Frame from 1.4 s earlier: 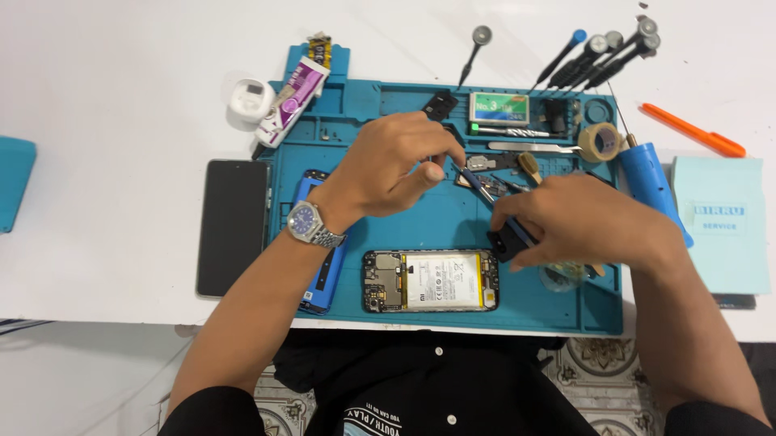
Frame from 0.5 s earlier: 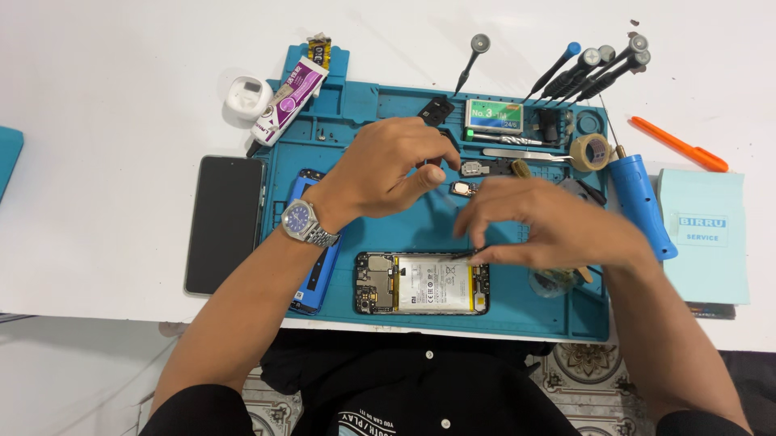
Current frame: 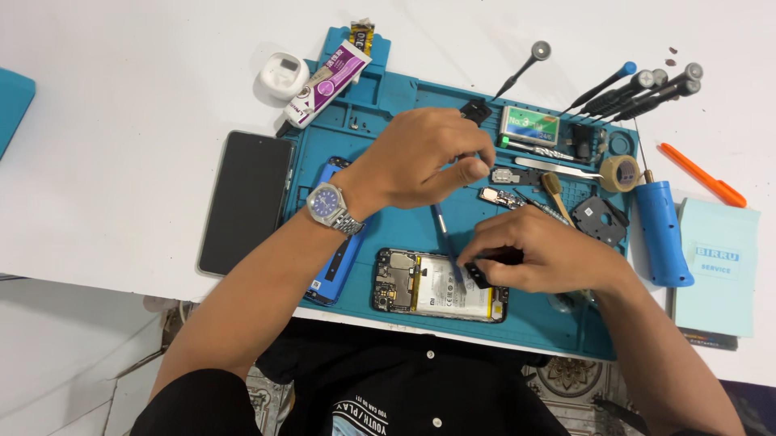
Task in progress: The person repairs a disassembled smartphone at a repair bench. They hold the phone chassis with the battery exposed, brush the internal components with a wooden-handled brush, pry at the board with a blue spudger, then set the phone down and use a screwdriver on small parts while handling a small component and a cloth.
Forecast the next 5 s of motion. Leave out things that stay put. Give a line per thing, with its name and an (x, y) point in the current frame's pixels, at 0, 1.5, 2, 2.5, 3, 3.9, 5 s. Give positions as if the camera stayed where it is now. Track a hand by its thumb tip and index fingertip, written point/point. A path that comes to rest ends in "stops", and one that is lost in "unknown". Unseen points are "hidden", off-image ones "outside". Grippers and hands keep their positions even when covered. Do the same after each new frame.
black plastic motherboard cover: (478, 275) (482, 325) (481, 327) (462, 242) (455, 255) (395, 281) (391, 280)
left hand: (488, 169)/(477, 168) (494, 172)/(474, 172) (492, 169)/(469, 171) (492, 168)/(469, 169) (487, 162)/(473, 165) (486, 161)/(457, 163) (485, 164)/(465, 163)
right hand: (487, 269)/(463, 265) (469, 307)/(410, 272) (468, 308)/(418, 284) (450, 279)/(443, 219) (465, 287)/(439, 241) (402, 314)/(384, 286) (403, 318)/(401, 305)

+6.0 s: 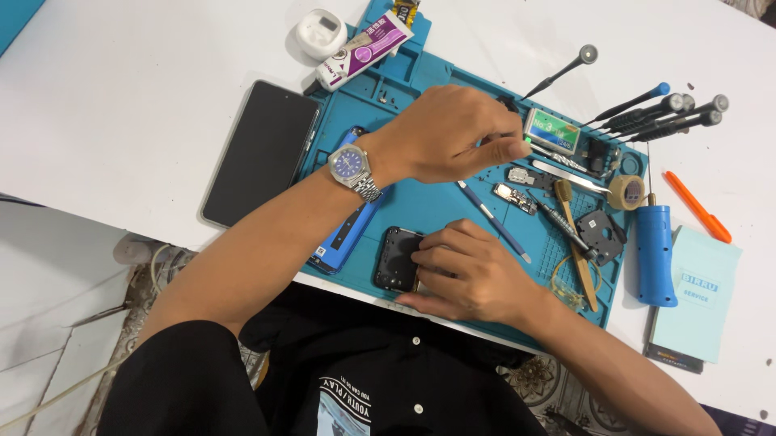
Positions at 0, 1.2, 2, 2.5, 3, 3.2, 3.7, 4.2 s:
left hand: (523, 154)/(487, 154) (529, 168)/(477, 162) (531, 165)/(489, 158) (530, 165)/(486, 160) (528, 162)/(487, 157) (527, 161)/(492, 158) (502, 149)/(500, 150) (498, 180)/(495, 165)
right hand: (403, 301)/(430, 280) (405, 291)/(425, 275) (402, 287)/(416, 261) (401, 306)/(401, 261) (402, 313)/(416, 274) (411, 301)/(427, 273) (522, 227)/(544, 220) (518, 222)/(523, 198)

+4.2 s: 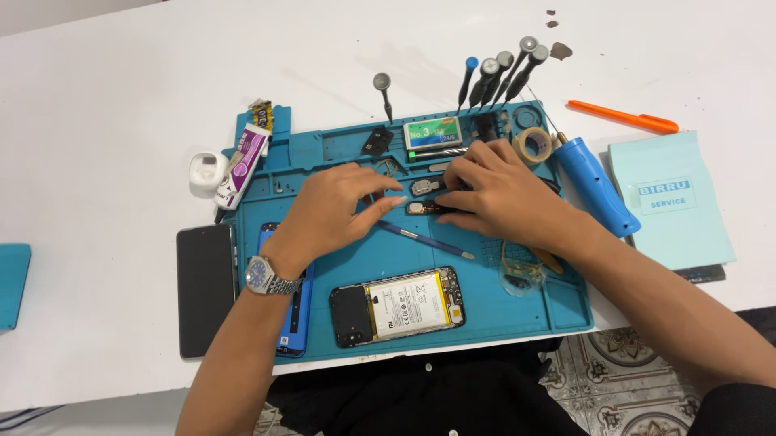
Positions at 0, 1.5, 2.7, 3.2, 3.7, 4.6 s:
small black loudspeaker module: (428, 208) (434, 232) stops
black and silver precision screwdriver: hidden (437, 217) (467, 191) (460, 193) (446, 210) (339, 218)
left hand: (400, 205)/(396, 191) (413, 223)/(405, 213) (393, 181)/(372, 184) (415, 226)/(411, 180) (424, 204)/(415, 207) (336, 143)/(333, 190)
right hand: (447, 226)/(441, 203) (438, 228)/(436, 213) (465, 201)/(456, 183) (456, 210)/(445, 186) (439, 232)/(428, 206) (488, 180)/(489, 157)

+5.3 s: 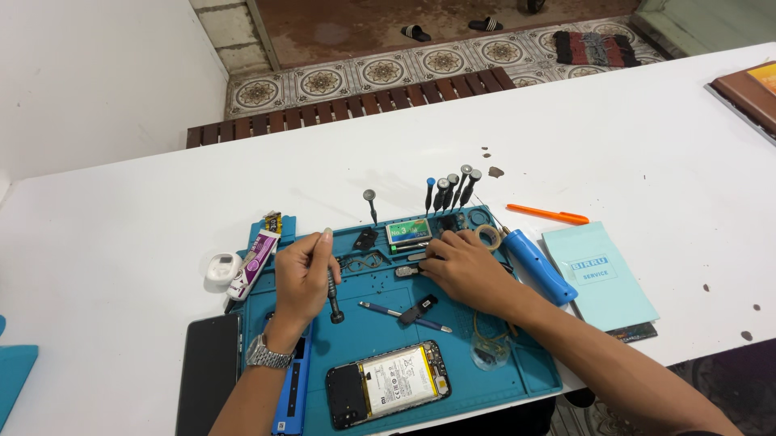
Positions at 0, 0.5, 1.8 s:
black and silver precision screwdriver: (332, 294) (330, 295) (325, 320)
black phone part with silver plate: (412, 270) (425, 243) (449, 274)
left hand: (329, 233)/(330, 271) (330, 235)/(330, 271) (358, 258)/(329, 288)
right hand: (425, 276)/(421, 264) (438, 244)/(441, 245) (447, 258)/(443, 255)

